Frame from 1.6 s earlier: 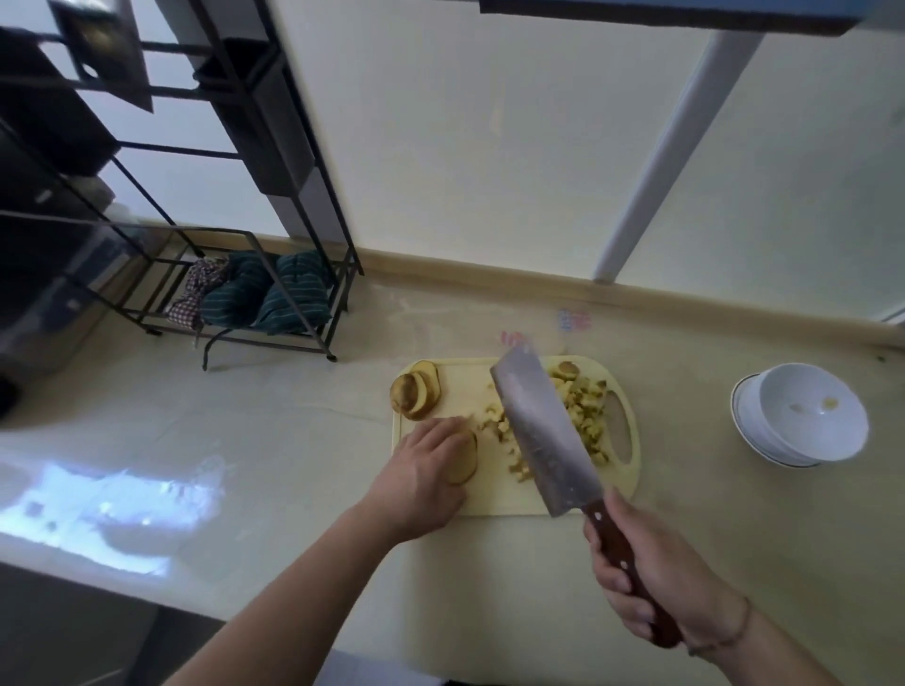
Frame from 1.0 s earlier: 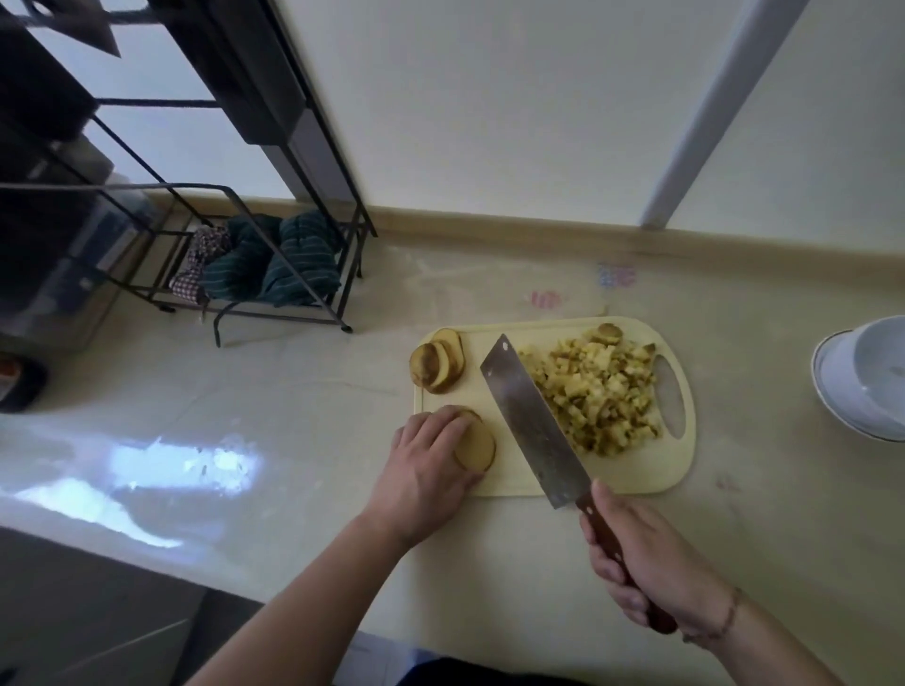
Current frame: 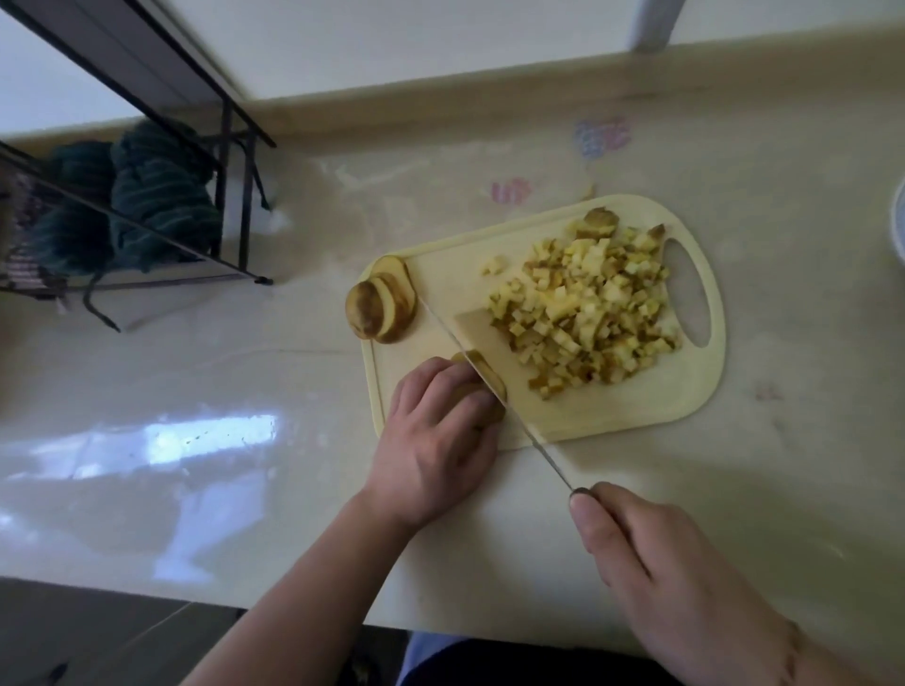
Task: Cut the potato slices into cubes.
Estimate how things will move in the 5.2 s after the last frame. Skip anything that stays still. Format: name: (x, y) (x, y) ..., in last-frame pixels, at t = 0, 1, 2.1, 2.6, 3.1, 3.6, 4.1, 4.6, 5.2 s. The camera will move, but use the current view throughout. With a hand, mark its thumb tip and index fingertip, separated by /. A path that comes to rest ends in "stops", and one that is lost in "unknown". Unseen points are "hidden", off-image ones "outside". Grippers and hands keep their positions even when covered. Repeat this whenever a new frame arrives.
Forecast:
cleaver with wooden handle: (526, 430) (519, 414) (514, 417) (513, 448) (502, 414) (503, 446) (500, 417) (498, 446) (499, 420)
potato slices: (478, 385) (474, 391) (475, 394) (476, 404) (469, 403) (470, 411) (461, 418) (466, 418) (457, 422)
left hand: (487, 414)/(485, 389) (483, 416)/(475, 395) (480, 415)/(471, 393) (478, 413)/(468, 388) (473, 416)/(460, 394) (469, 415)/(461, 392) (469, 417)/(457, 397) stops
right hand: (581, 502)/(577, 540) (565, 472)/(589, 530) (561, 483)/(585, 539) (578, 536)/(560, 557) (544, 475)/(576, 532) (563, 530)/(569, 562) (543, 476)/(571, 533) (550, 518)/(586, 565) (551, 479)/(581, 534)

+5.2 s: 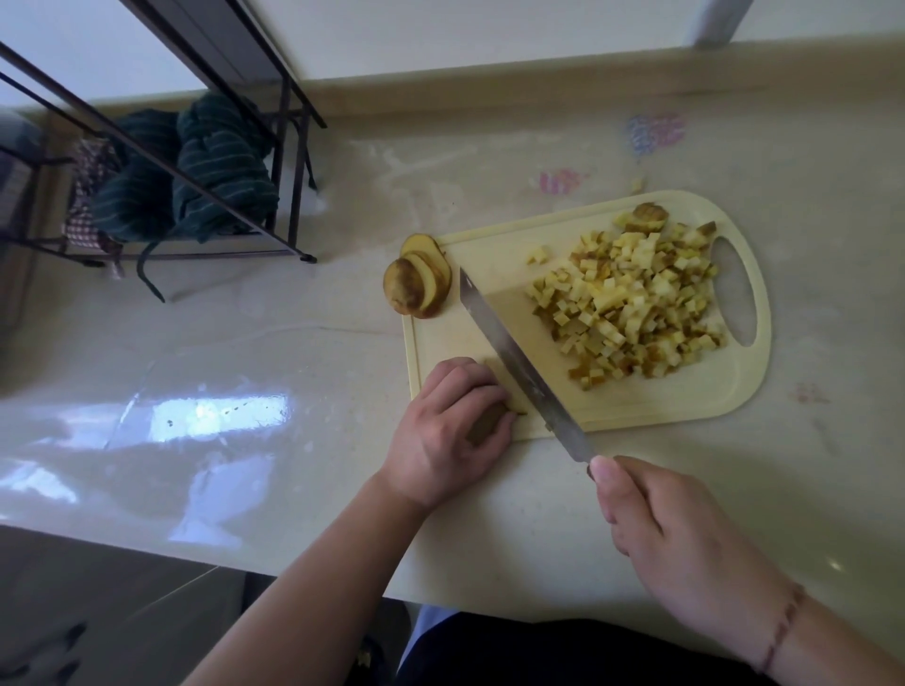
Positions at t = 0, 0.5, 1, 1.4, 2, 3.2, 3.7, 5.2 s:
cleaver with wooden handle: (547, 405) (542, 429) (530, 405) (554, 401) (541, 469) (742, 478) (638, 398) (581, 379)
potato slices: (495, 407) (502, 400) (499, 405) (516, 386) (495, 404) (518, 375) (495, 374) (500, 354)
left hand: (503, 401)/(493, 389) (499, 398)/(493, 395) (499, 400)/(495, 397) (511, 382)/(508, 377) (511, 426)/(479, 364) (517, 408)/(496, 385) (480, 407)/(461, 383) (515, 379)/(485, 319)
right hand: (603, 463)/(624, 521) (602, 496)/(633, 549) (590, 462)/(609, 517) (619, 465)/(638, 509) (578, 541)/(585, 470) (865, 624)/(831, 596) (709, 483)/(713, 526) (631, 430)/(645, 490)

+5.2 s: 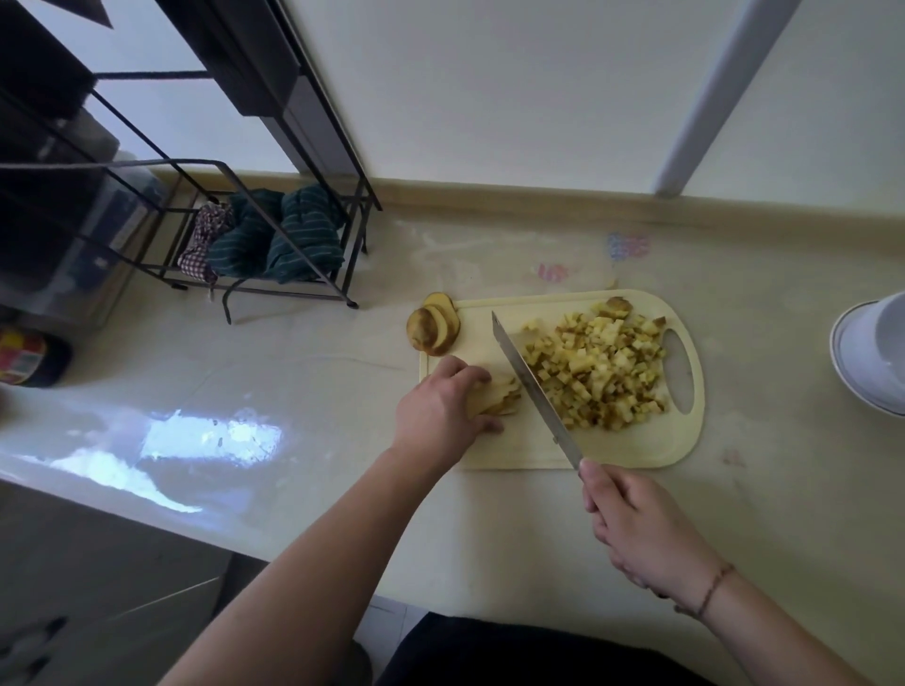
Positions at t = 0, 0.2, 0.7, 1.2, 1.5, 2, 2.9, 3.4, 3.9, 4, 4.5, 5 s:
cleaver with wooden handle: (552, 419) (555, 416) (555, 417) (555, 415) (557, 415) (557, 415) (540, 424) (549, 423) (545, 439) (545, 444) (556, 417) (536, 427)
left hand: (503, 418)/(485, 368) (503, 422)/(491, 374) (470, 407)/(492, 402) (494, 416)/(495, 413) (487, 416)/(480, 414) (488, 417)/(485, 378) (500, 431)/(481, 401) (510, 421)/(496, 396) (507, 409)/(507, 407) (506, 409)/(505, 406) (497, 420)/(491, 409) (504, 408)/(501, 409)
right hand: (583, 458)/(593, 511) (589, 457)/(598, 508) (587, 455)/(601, 510) (587, 455)/(598, 510) (587, 455)/(596, 507) (587, 455)/(598, 510) (575, 462)/(587, 511) (582, 472)/(589, 521) (586, 496)/(594, 544) (586, 494)/(598, 549) (587, 459)/(592, 506) (572, 476)/(590, 528)

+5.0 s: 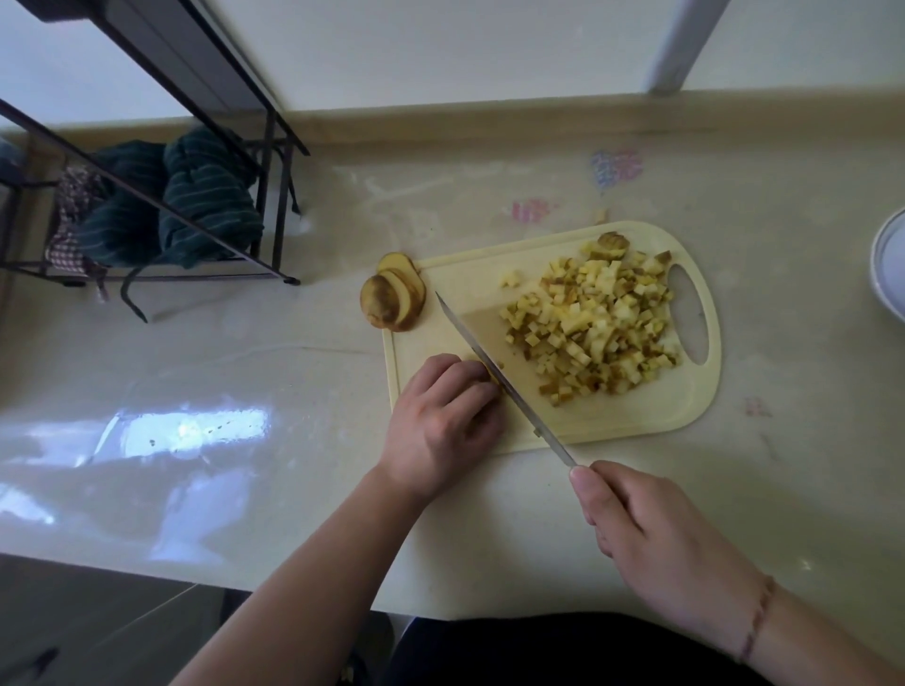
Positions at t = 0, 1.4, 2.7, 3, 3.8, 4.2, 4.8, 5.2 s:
cleaver with wooden handle: (530, 413) (536, 402) (526, 407) (526, 423) (521, 416) (533, 444) (526, 414) (509, 441)
potato slices: (482, 371) (486, 383) (481, 381) (484, 383) (475, 384) (477, 389) (479, 401) (473, 395)
left hand: (489, 386)/(486, 386) (488, 405)/(470, 362) (486, 397)/(480, 394) (483, 394)/(483, 391) (479, 399)/(474, 395) (475, 400)/(474, 395) (471, 400)/(465, 400) (463, 402)/(463, 402)
right hand: (582, 476)/(606, 522) (585, 449)/(601, 505) (577, 465)/(593, 508) (581, 489)/(609, 535) (573, 474)/(602, 520) (586, 507)/(619, 551) (578, 474)/(594, 521) (563, 503)/(597, 543)

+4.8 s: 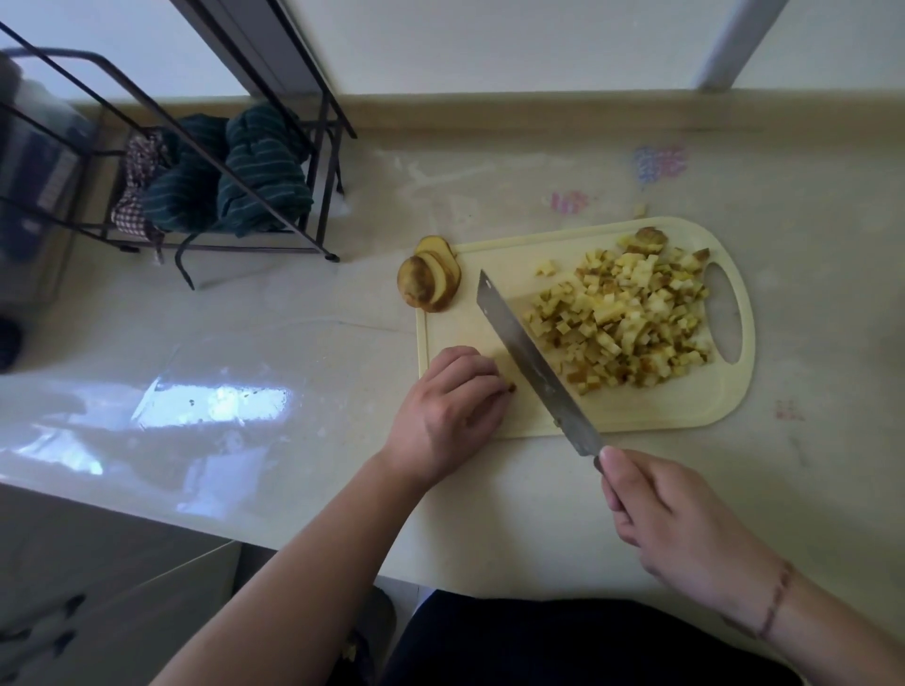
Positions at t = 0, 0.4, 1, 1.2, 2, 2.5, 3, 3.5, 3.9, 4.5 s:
cleaver with wooden handle: (556, 396) (537, 420) (558, 395) (546, 406) (526, 424) (576, 386) (585, 377) (642, 381) (660, 389) (663, 390)
potato slices: (506, 385) (501, 378) (501, 388) (494, 381) (490, 386) (491, 391) (527, 343) hidden hidden hidden
left hand: (498, 383)/(493, 383) (490, 385)/(491, 385) (494, 386)/(492, 386) (485, 388)/(480, 389) (483, 387)/(482, 383) (481, 388)/(480, 387) (525, 355)/(523, 351) (568, 383)/(555, 380) (605, 343)/(593, 330) (645, 325)/(602, 299)
right hand: (605, 454)/(617, 505) (591, 479)/(618, 526) (604, 440)/(619, 498) (592, 459)/(603, 508) (571, 474)/(602, 527) (626, 423)/(637, 490) (637, 430)/(647, 482) (675, 429)/(704, 406) (679, 435)/(706, 401) (691, 437)/(720, 398)

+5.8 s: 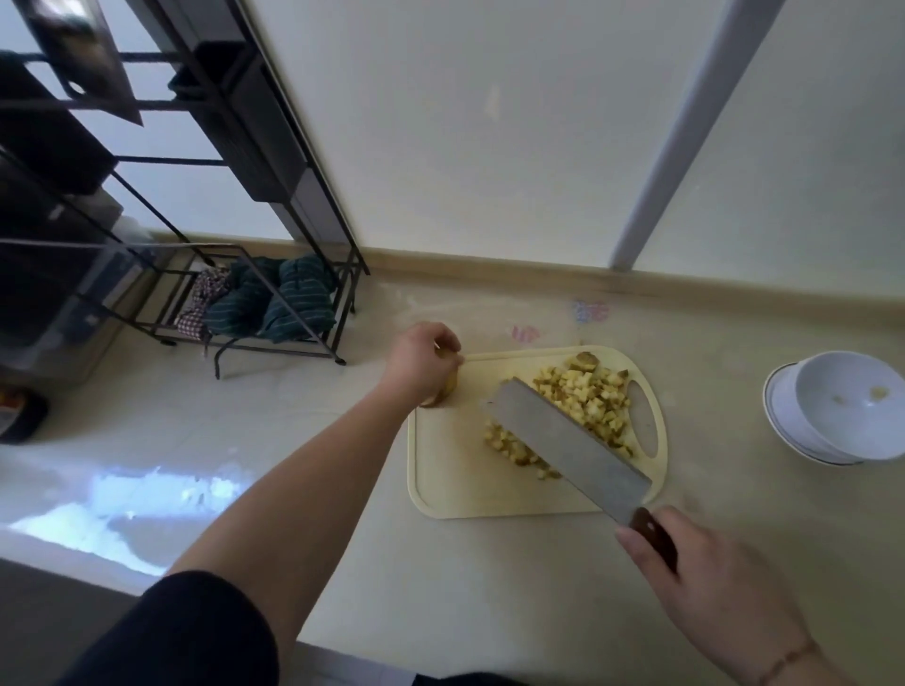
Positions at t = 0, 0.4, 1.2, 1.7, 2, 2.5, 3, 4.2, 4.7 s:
cleaver with wooden handle: (591, 470) (580, 442) (539, 468) (509, 486) (519, 493) (533, 489) (531, 495) (518, 486) (511, 492)
oval potato slice: (447, 373) (460, 357) (466, 471) (477, 469) (487, 484) (482, 478) (488, 487) stops
left hand: (459, 358)/(456, 348) (452, 334)/(444, 326) (471, 502)/(462, 445) (487, 499)/(465, 445) (501, 508)/(476, 460) (502, 495)/(496, 474) (498, 494)/(489, 476) (501, 495)/(494, 478) (501, 499)/(489, 472)
right hand: (635, 530)/(661, 548) (613, 478)/(614, 540) (573, 486)/(568, 541) (536, 521)/(555, 571) (550, 528)/(578, 570) (572, 525)/(607, 567) (582, 523)/(602, 560) (561, 522)/(583, 551) (550, 526)/(578, 570)

